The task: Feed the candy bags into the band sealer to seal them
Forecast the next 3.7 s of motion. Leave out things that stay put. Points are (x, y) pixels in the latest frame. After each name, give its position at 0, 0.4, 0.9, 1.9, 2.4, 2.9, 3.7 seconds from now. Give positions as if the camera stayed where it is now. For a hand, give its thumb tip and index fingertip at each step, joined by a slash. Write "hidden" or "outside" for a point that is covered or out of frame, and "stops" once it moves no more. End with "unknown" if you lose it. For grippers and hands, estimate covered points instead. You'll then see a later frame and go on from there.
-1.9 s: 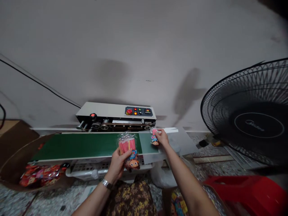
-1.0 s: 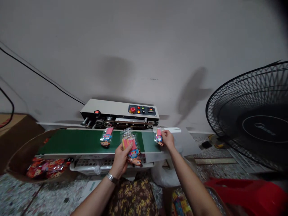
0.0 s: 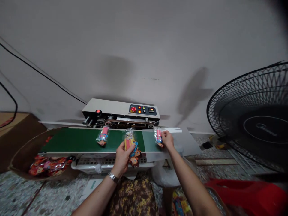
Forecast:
bunch of pink and yellow candy bags: (131, 147) (133, 149) (133, 151) (133, 148) (134, 149) (133, 153) (157, 135)
pink candy bag: (159, 137) (143, 135) (143, 135) hidden hidden hidden hidden
yellow candy bag: hidden (137, 142) (159, 137) (110, 137) (110, 137) hidden hidden
pink and yellow candy bag: hidden hidden hidden (158, 137) (150, 136) (119, 137) (119, 137)
left hand: (135, 145)/(132, 142) (136, 145)/(135, 142) (137, 147)/(134, 144) (135, 144)/(134, 144) (135, 145)/(136, 143) (135, 147)/(137, 145) (132, 146)/(133, 143)
right hand: (162, 133)/(162, 135) (149, 133)/(149, 131) (163, 133)/(162, 134) (161, 133)/(160, 134) (154, 130)/(154, 128) (139, 145)/(136, 139) (158, 133)/(160, 131)

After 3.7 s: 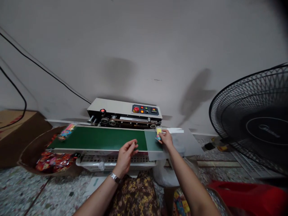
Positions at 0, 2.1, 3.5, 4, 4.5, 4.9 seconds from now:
bunch of yellow and orange candy bags: hidden outside (144, 149) (138, 146) (140, 146) (143, 147)
yellow and orange candy bag: hidden hidden (152, 147) (161, 134) (140, 134) (114, 133)
left hand: (135, 144)/(136, 141) (160, 176)/(159, 169) (147, 148)/(144, 142) (142, 146)/(139, 140) (143, 146)/(140, 138) (146, 147)/(143, 139)
right hand: (159, 132)/(161, 131) outside (158, 143)/(156, 144) (164, 131)/(164, 133) (152, 134)/(151, 133) (150, 137)/(149, 136)

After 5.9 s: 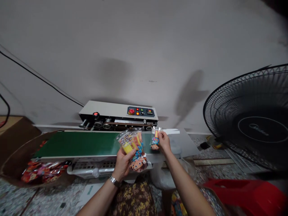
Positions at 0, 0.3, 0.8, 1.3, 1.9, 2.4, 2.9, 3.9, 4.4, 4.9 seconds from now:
orange candy bag: (151, 140) (152, 139) (122, 140) (122, 140) hidden hidden hidden hidden hidden hidden
orange candy bag: hidden hidden (149, 139) (154, 138) (121, 139) (121, 139) hidden hidden hidden hidden
orange candy bag: hidden hidden hidden hidden hidden hidden (143, 144) (144, 138) stops
yellow and orange candy bag: hidden hidden hidden hidden hidden hidden hidden hidden (157, 138) (151, 137)

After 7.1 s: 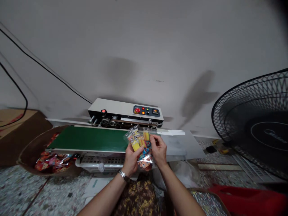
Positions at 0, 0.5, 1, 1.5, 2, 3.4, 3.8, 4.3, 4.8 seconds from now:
bunch of yellow and orange candy bags: (139, 148) (138, 149) (139, 148) (137, 147) (138, 148) (90, 165) (111, 168) (127, 169) (129, 169)
yellow and orange candy bag: (147, 142) (162, 136) (144, 135) (144, 135) (144, 135) hidden hidden hidden hidden
yellow and orange candy bag: hidden hidden hidden hidden hidden (105, 157) (124, 167) (139, 162) (143, 160)
left hand: (144, 147)/(140, 140) (142, 148)/(138, 142) (143, 147)/(139, 140) (141, 146)/(137, 141) (142, 147)/(138, 141) (89, 166)/(97, 151) (113, 164)/(118, 151) (131, 168)/(134, 156) (134, 166)/(137, 155)
right hand: (154, 138)/(152, 137) (165, 132)/(164, 135) (151, 136)/(150, 136) (164, 133)/(163, 134) (158, 131)/(158, 129) (103, 173)/(107, 168) (132, 163)/(131, 150) (139, 161)/(141, 147) (143, 155)/(142, 152)

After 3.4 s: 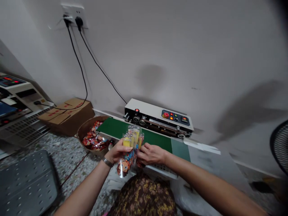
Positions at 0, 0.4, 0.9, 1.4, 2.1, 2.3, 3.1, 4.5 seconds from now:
bunch of yellow and orange candy bags: (130, 150) (147, 157) (159, 163) (163, 164) (159, 158) (158, 161) (165, 157) (162, 161)
yellow and orange candy bag: (140, 147) (158, 160) (170, 162) (173, 161) (188, 152) (187, 149) hidden hidden
yellow candy bag: hidden hidden hidden hidden hidden hidden (169, 148) (162, 135)
left hand: (131, 150)/(135, 140) (150, 154)/(152, 145) (166, 163)/(167, 154) (168, 163)/(169, 154) (164, 158)/(163, 154) (164, 159)/(162, 156) (171, 157)/(166, 146) (167, 157)/(163, 149)
right hand: (138, 160)/(140, 157) (163, 160)/(163, 148) (169, 161)/(171, 149) (174, 157)/(172, 153) (190, 146)/(191, 147) (189, 145)/(191, 145) (175, 147)/(172, 147) (174, 142)/(171, 141)

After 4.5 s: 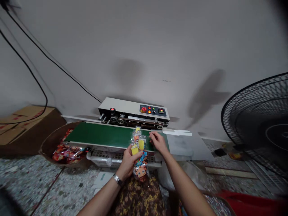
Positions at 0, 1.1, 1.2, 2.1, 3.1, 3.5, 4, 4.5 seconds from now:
bunch of yellow and orange candy bags: (139, 158) (139, 155) (140, 155) (142, 157) (141, 152) (141, 153) (142, 157) (141, 156)
yellow candy bag: (142, 150) (166, 137) (159, 136) (111, 131) hidden hidden hidden hidden
orange candy bag: hidden (140, 142) (142, 143) (167, 137) (110, 131) (110, 131) hidden hidden
yellow candy bag: hidden hidden hidden hidden (168, 139) (167, 137) (168, 137) (161, 135)
left hand: (143, 153)/(140, 146) (143, 150)/(140, 145) (145, 150)/(142, 146) (144, 149)/(143, 148) (142, 145)/(142, 143) (142, 146)/(142, 144) (143, 149)/(143, 146) (143, 148)/(143, 146)
right hand: (151, 136)/(149, 135) (169, 133)/(168, 134) (164, 131)/(164, 130) (168, 133)/(168, 134) (171, 133)/(171, 135) (173, 132)/(172, 132) (173, 131)/(172, 131) (164, 131)/(164, 130)

